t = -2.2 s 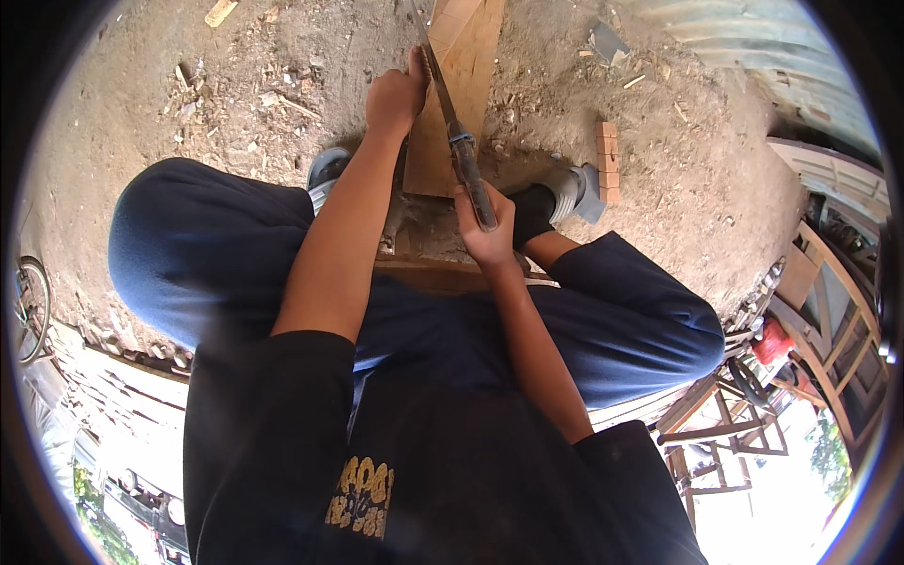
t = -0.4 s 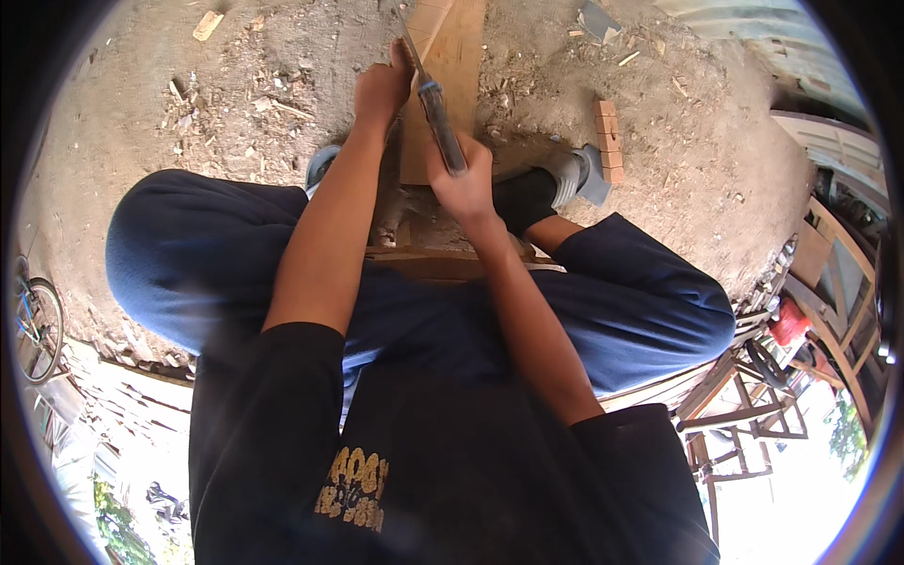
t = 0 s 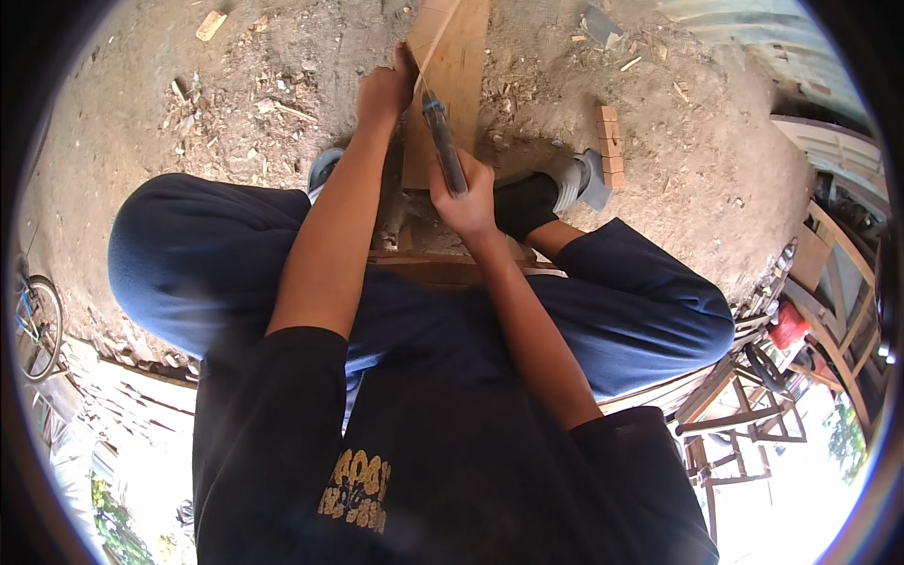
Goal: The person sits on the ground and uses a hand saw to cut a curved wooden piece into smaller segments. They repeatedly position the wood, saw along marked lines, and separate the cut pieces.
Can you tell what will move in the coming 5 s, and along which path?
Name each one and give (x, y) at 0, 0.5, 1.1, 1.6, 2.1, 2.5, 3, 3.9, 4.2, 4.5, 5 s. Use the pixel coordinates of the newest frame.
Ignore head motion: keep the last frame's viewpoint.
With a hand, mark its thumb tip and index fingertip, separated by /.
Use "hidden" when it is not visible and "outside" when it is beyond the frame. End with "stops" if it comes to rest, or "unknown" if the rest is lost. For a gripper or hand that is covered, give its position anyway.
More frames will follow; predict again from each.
hand saw: (431, 102) (434, 91) (450, 132) (435, 103) (436, 84) (435, 87) (446, 123) (448, 123) (447, 128) (438, 94) (445, 122)
right hand: (435, 166)/(441, 173) (439, 155)/(445, 169) (452, 185)/(456, 193) (446, 168)/(448, 171) (443, 157)/(446, 164) (441, 155)/(449, 166) (450, 179)/(451, 187) (449, 176)/(453, 185) (449, 181)/(453, 186) (442, 159)/(446, 170) (445, 179)/(450, 188)

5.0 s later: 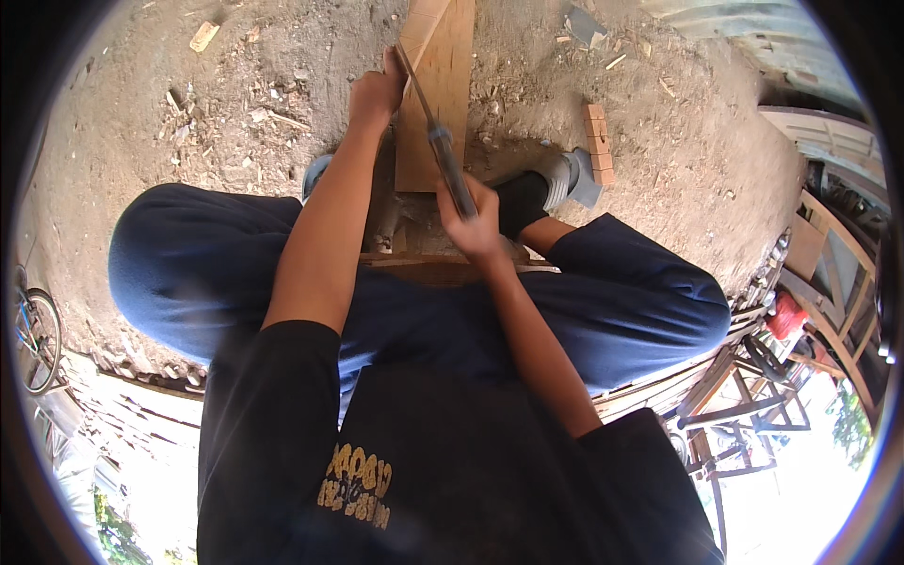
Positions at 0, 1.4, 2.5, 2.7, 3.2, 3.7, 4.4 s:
hand saw: (434, 126) (426, 110) (436, 139) (423, 88) (423, 118) (422, 134) (418, 120)
long curved wooden piece with marked lines: (414, 40) (406, 47) (409, 45) (412, 43) (409, 45) (396, 50) (394, 47)
left hand: (392, 52)/(380, 79) (393, 53)/(380, 83) (392, 52)/(380, 82) (397, 52)/(385, 74) (398, 59)/(378, 76) (379, 75)/(365, 59) (385, 62)/(365, 76)
right hand: (435, 181)/(440, 190) (433, 176)/(439, 184) (440, 185)/(444, 193) (432, 157)/(436, 165) (428, 172)/(434, 180) (423, 191)/(431, 196) (419, 179)/(427, 180)

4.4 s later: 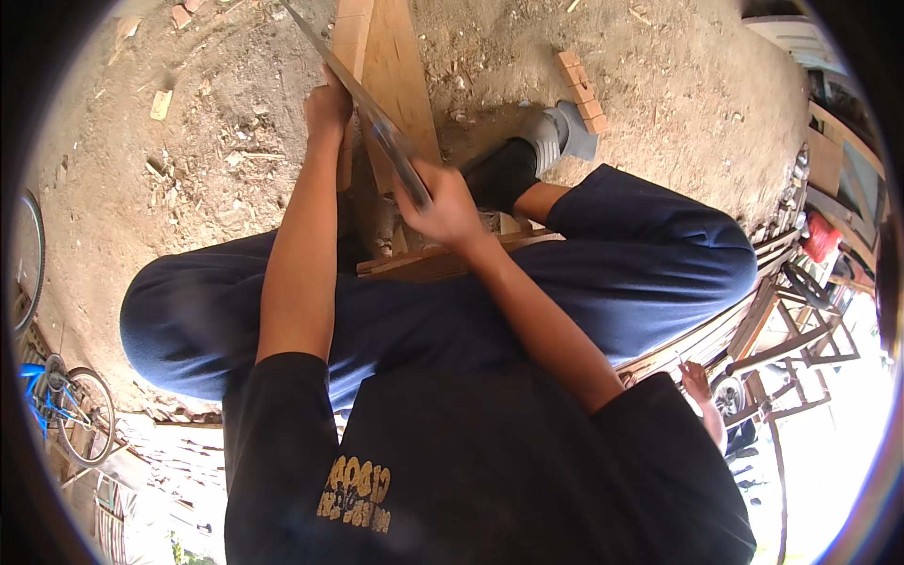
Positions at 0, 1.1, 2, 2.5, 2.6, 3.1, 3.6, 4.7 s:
hand saw: (379, 121) (367, 94) (392, 134) (371, 105) (362, 88) (384, 122) (395, 132) (396, 139)
left hand: (342, 70)/(330, 87) (343, 62)/(337, 91) (340, 75)/(321, 67) (341, 64)/(335, 87) (338, 59)/(335, 84) (337, 63)/(332, 85) (339, 57)/(336, 89) (335, 59)/(337, 91)
right hand: (395, 179)/(404, 178) (390, 163)/(400, 165) (407, 188)/(419, 193) (397, 173)/(405, 176) (388, 156)/(397, 161) (401, 178)/(413, 184) (411, 189)/(425, 195) (414, 195)/(426, 201)

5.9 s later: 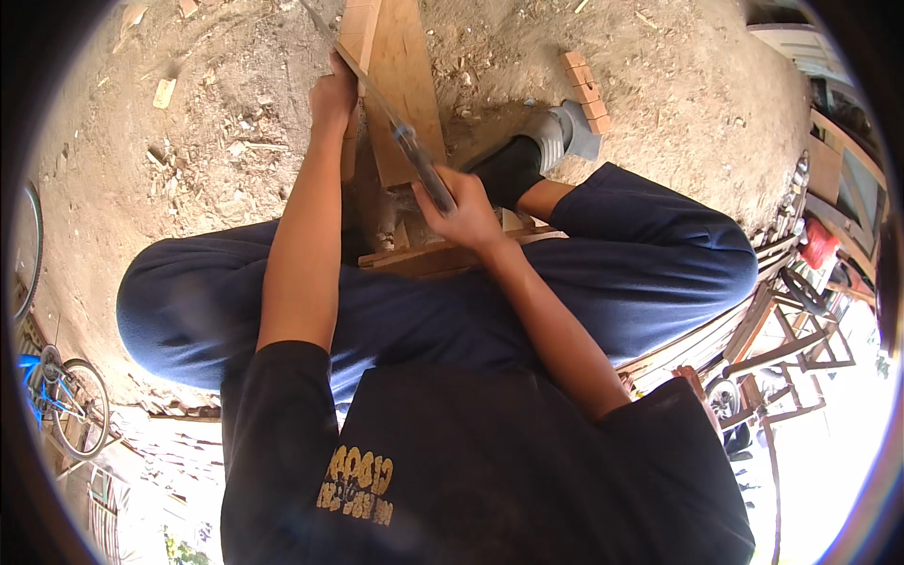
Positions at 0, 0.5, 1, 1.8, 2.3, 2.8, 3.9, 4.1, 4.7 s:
hand saw: (395, 123) (378, 93) (387, 108) (396, 114) (404, 126) (383, 97) (395, 120) (401, 127) (383, 103)
right hand: (414, 183)/(428, 189) (399, 158)/(416, 167) (408, 175)/(422, 182) (415, 174)/(426, 180) (420, 182)/(429, 186) (408, 164)/(421, 171) (415, 180)/(427, 185) (422, 192)/(431, 196) (410, 164)/(421, 169)

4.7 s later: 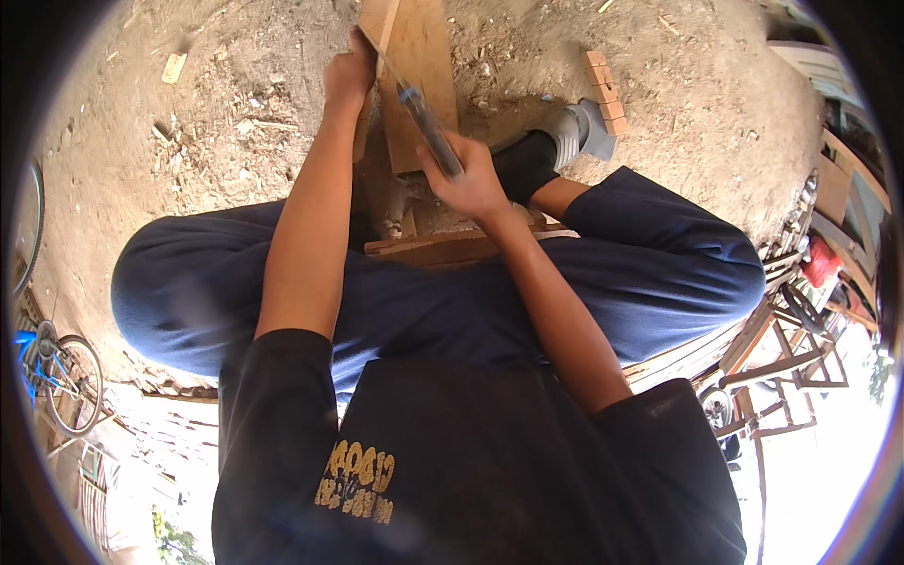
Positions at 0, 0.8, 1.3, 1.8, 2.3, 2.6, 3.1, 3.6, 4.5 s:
hand saw: (403, 88) (404, 84) (403, 71) (415, 104) (420, 110) (420, 111) (420, 66) (448, 56) (467, 63)
long curved wooden piece with marked lines: (376, 24) (382, 25) (388, 23) (380, 23) (381, 25) (382, 22) (372, 37) (370, 29) (397, 34)
left hand: (360, 28)/(359, 61) (362, 27)/(360, 61) (360, 27)/(359, 62) (360, 29)/(360, 64) (357, 29)/(357, 62) (362, 27)/(359, 61) (354, 31)/(352, 58) (382, 61)/(351, 48) (342, 84)/(323, 57)
right hand: (426, 151)/(436, 158) (427, 152)/(434, 155) (422, 141)/(429, 147) (427, 161)/(437, 167) (434, 168)/(440, 173) (436, 172)/(448, 181) (442, 123)/(446, 126) (474, 122)/(484, 139) (493, 124)/(499, 141)

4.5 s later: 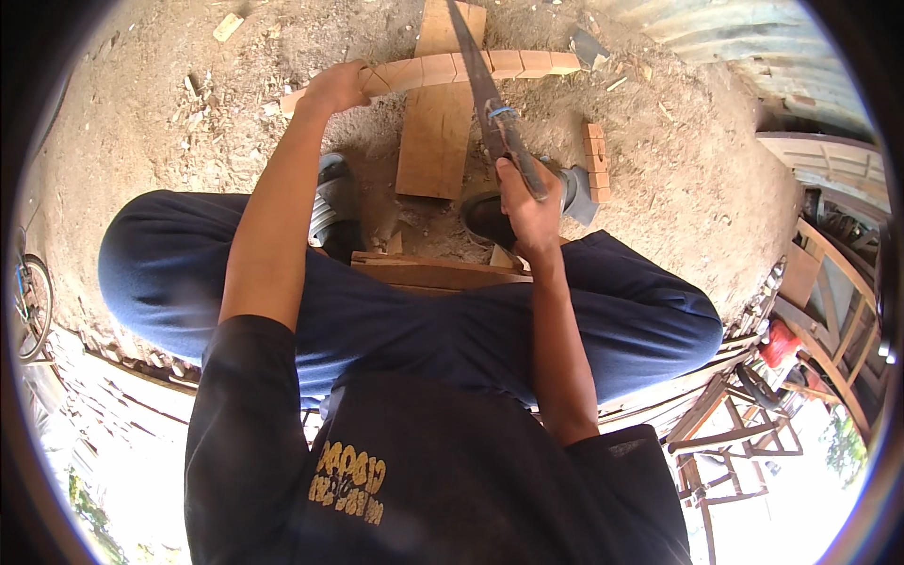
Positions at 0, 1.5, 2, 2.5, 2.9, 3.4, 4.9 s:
hand saw: (493, 106) (532, 145) (507, 146) (501, 142) (494, 132) (502, 138) (550, 130)
left hand: (370, 99)/(361, 70) (355, 98)/(353, 73) (343, 65)/(361, 41) (359, 35)/(382, 8) (653, 134)/(681, 106) (699, 373)/(740, 353) (320, 42)/outside
right hand: (502, 164)/(503, 181) (545, 221)/(545, 242) (519, 215)/(522, 233) (512, 208)/(514, 227) (516, 208)/(515, 222) (520, 206)/(522, 225) (561, 216)/(556, 234)

